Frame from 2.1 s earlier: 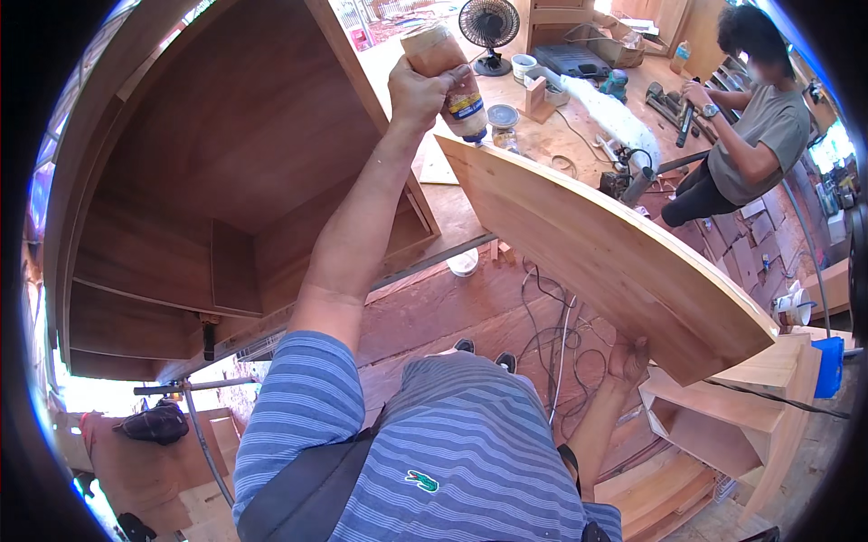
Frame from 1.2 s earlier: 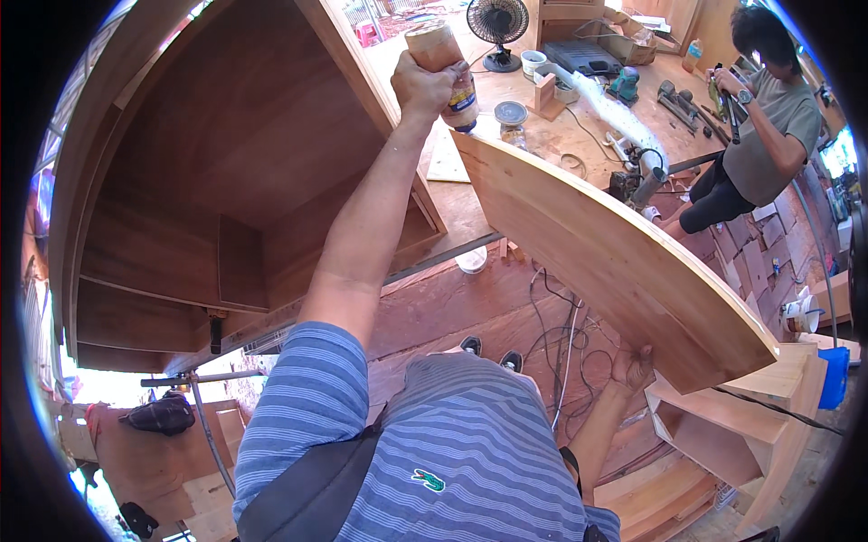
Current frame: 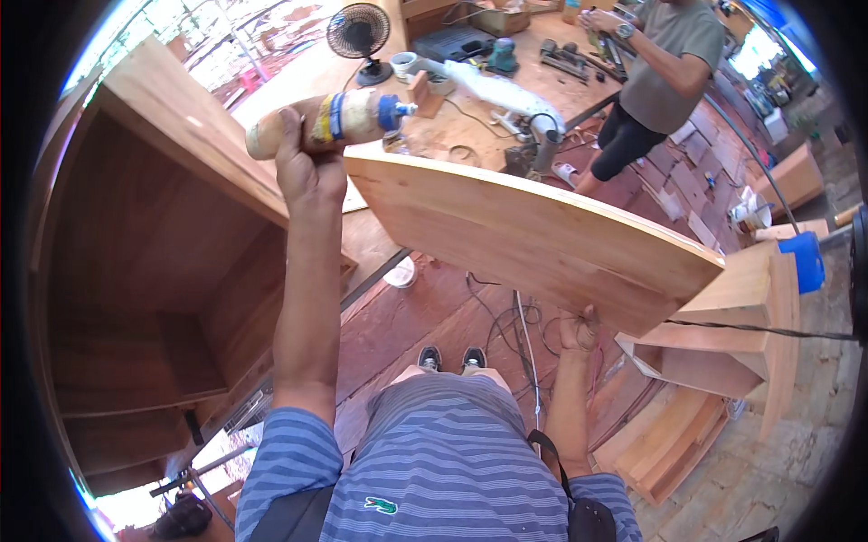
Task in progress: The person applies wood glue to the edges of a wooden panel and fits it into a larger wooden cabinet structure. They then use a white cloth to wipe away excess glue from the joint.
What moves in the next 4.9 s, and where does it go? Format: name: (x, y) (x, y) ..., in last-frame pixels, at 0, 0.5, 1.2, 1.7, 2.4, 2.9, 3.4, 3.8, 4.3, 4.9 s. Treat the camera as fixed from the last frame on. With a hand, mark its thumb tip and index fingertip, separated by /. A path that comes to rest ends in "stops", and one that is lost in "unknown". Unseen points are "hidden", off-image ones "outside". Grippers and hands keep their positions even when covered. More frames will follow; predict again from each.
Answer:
wood glue bottle with blue cap: (325, 123) (364, 255) (367, 244) (359, 220) (431, 131) (379, 16) outside outside outside outside
rectangular wooden panel: (536, 240) (523, 226) (524, 194) (515, 197) (533, 161) (541, 161) (540, 160) (539, 163) (542, 165) (558, 169)
left hand: (286, 113)/(295, 109) (336, 235)/(362, 231) (338, 225)/(361, 218) (329, 206)/(356, 190) (397, 94)/(437, 96) outside outside outside outside outside
right hand: (588, 310)/(598, 284) (608, 288)/(610, 258) (632, 246)/(619, 226) (620, 234)/(603, 221) (593, 229)/(572, 213) (587, 223)/(569, 207) (589, 218)/(570, 203) (590, 219)/(572, 204) (592, 220)/(575, 204) (597, 218)/(582, 206)

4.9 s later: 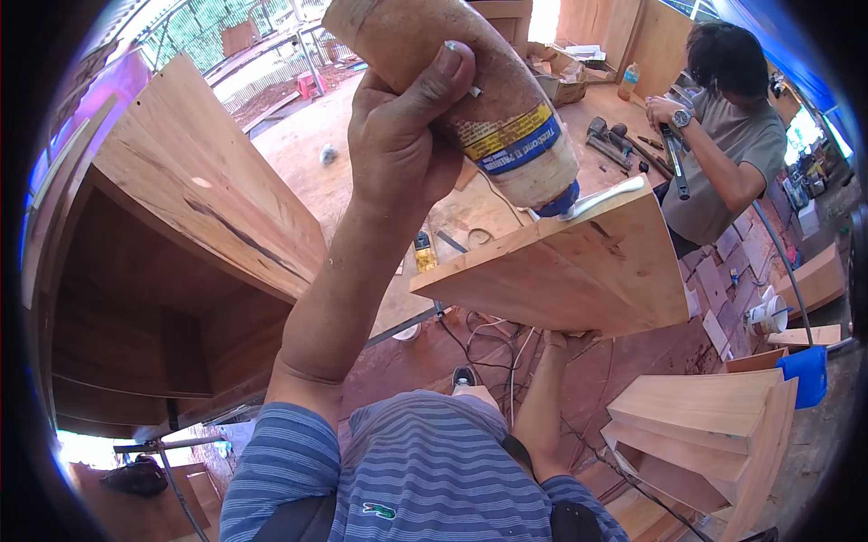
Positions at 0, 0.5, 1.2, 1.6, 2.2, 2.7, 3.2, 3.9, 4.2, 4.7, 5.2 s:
wood glue bottle with blue cap: (468, 95) (432, 122) (397, 158) (380, 177) (362, 201) (352, 215) (358, 262) (361, 276) stops
rectangular wooden panel: (576, 271) (584, 269) (598, 269) (604, 267) (603, 263) (594, 260) (559, 237) (578, 212) (589, 178) (628, 178) (776, 286)
left hand: (435, 50)/(463, 26) (398, 94)/(423, 63) (383, 145)/(384, 116) (360, 161)/(373, 137) (344, 188)/(348, 165) (339, 204)/(335, 184) (339, 245)/(347, 244) (351, 267)/(374, 272) (350, 275)/(373, 275) (452, 306)/(435, 256) (620, 428)/(584, 246)
right hand: (603, 330)/(591, 314) (607, 330)/(595, 313) (614, 335)/(598, 313) (616, 335)/(600, 313) (616, 331)/(600, 313) (618, 330)/(601, 312) (625, 327)/(610, 307) (665, 315)/(653, 279) (693, 303)/(681, 273) (727, 323)/(726, 277) unknown

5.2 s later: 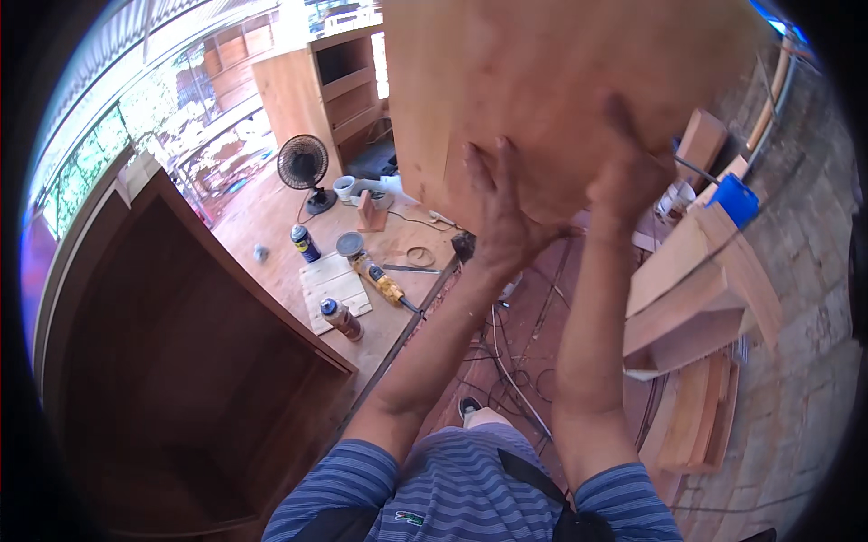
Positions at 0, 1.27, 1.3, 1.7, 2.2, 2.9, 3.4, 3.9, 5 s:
rectangular wooden panel: (556, 95) (507, 392) (504, 394) (475, 443) (352, 527) (250, 518) (224, 498) (212, 468) (200, 421)
left hand: (576, 224)/(492, 141) (476, 430)/(467, 419) (475, 433)/(466, 421) (473, 500)/(458, 475) outside outside (285, 532)/(279, 533) (240, 519)/(219, 512) (214, 469)/(205, 468)
right hand: (608, 99)/(634, 95) (486, 508)/(495, 493) (510, 519)/(521, 504) (579, 498)/(556, 482) (522, 526)/(500, 512) (369, 461)/(359, 464) (354, 431)/(343, 432) (314, 431)/(305, 432) (284, 395)/(278, 384)

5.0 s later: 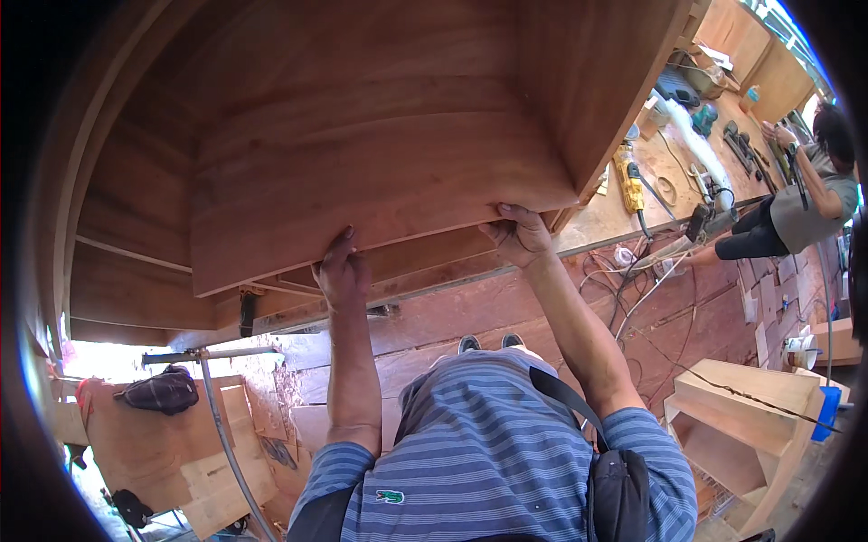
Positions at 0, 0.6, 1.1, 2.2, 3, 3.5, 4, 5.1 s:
rectangular wooden panel: (373, 169) (383, 163) (360, 163) (354, 179) (382, 195) (398, 177) (417, 176) (391, 190)
left hand: (347, 232)/(334, 224) (341, 226)/(330, 210) (358, 221)/(345, 212) (363, 214)/(354, 201) (352, 237)/(364, 221) (307, 236)/(318, 226) (337, 251)/(324, 242) (440, 196)/(410, 172)
right hand: (502, 207)/(502, 191) (495, 195)/(495, 184) (506, 195)/(502, 180) (507, 186)/(501, 174) (511, 185)/(501, 182) (537, 166)/(518, 160) (557, 215)/(579, 209) (549, 175)/(581, 155)

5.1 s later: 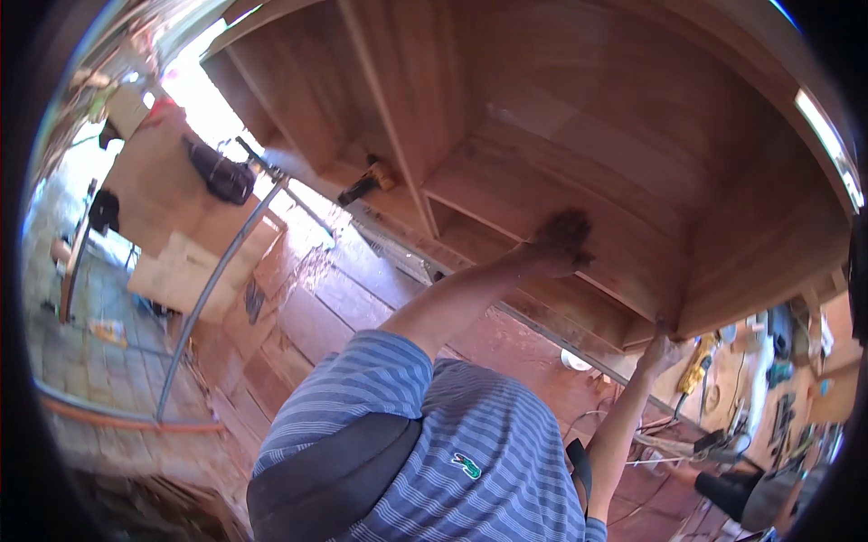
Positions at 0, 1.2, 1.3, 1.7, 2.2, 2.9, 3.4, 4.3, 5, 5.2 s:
rectangular wooden panel: (563, 220) (554, 216) (563, 210) (586, 224) stops
left hand: (588, 256)/(583, 220) (466, 216)/(442, 180) (469, 207)/(445, 179) (509, 142)/(503, 133) (534, 125)/(530, 125) (523, 124)/(525, 123) (518, 124)/(522, 122) (602, 163)/(599, 162) (543, 133)/(543, 131) (592, 154)/(591, 156)
right hand: (664, 313)/(693, 319) (580, 286)/(599, 254) (581, 288)/(602, 254) (574, 279)/(600, 242) (574, 278)/(600, 243) (574, 279)/(600, 244) (576, 280)/(602, 243) (572, 276)/(598, 242) (567, 276)/(594, 242) (565, 272)/(590, 237)

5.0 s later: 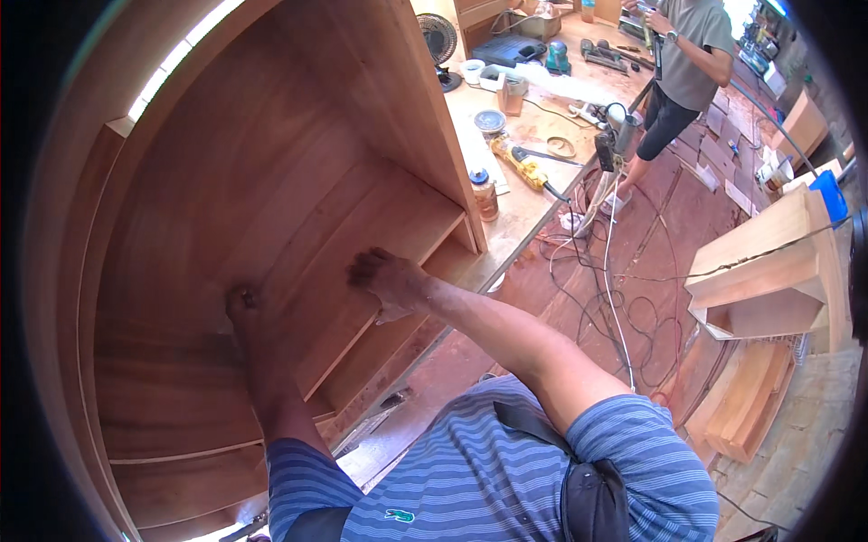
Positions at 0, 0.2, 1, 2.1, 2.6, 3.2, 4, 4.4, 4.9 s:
fluffy white cloth: (567, 85) (567, 85) (567, 85) (567, 85) (567, 85) (576, 83) (560, 89) (581, 117) (555, 114)
left hand: (251, 290)/(250, 288) (277, 248)/(279, 250) (409, 383)/(412, 383) (437, 377)/(436, 380) (485, 323)/(485, 329) (527, 293)/(521, 294) (538, 159)/(516, 151) (562, 162)/(541, 139) (532, 138)/(524, 129)
right hand: (381, 317)/(352, 282) (376, 320)/(346, 288) (432, 345)/(421, 328) (543, 244)/(544, 235) (562, 131)/(563, 120) (564, 97)/(558, 95) (579, 96)/(575, 96) (582, 122)/(575, 116) (542, 143)/(528, 126)

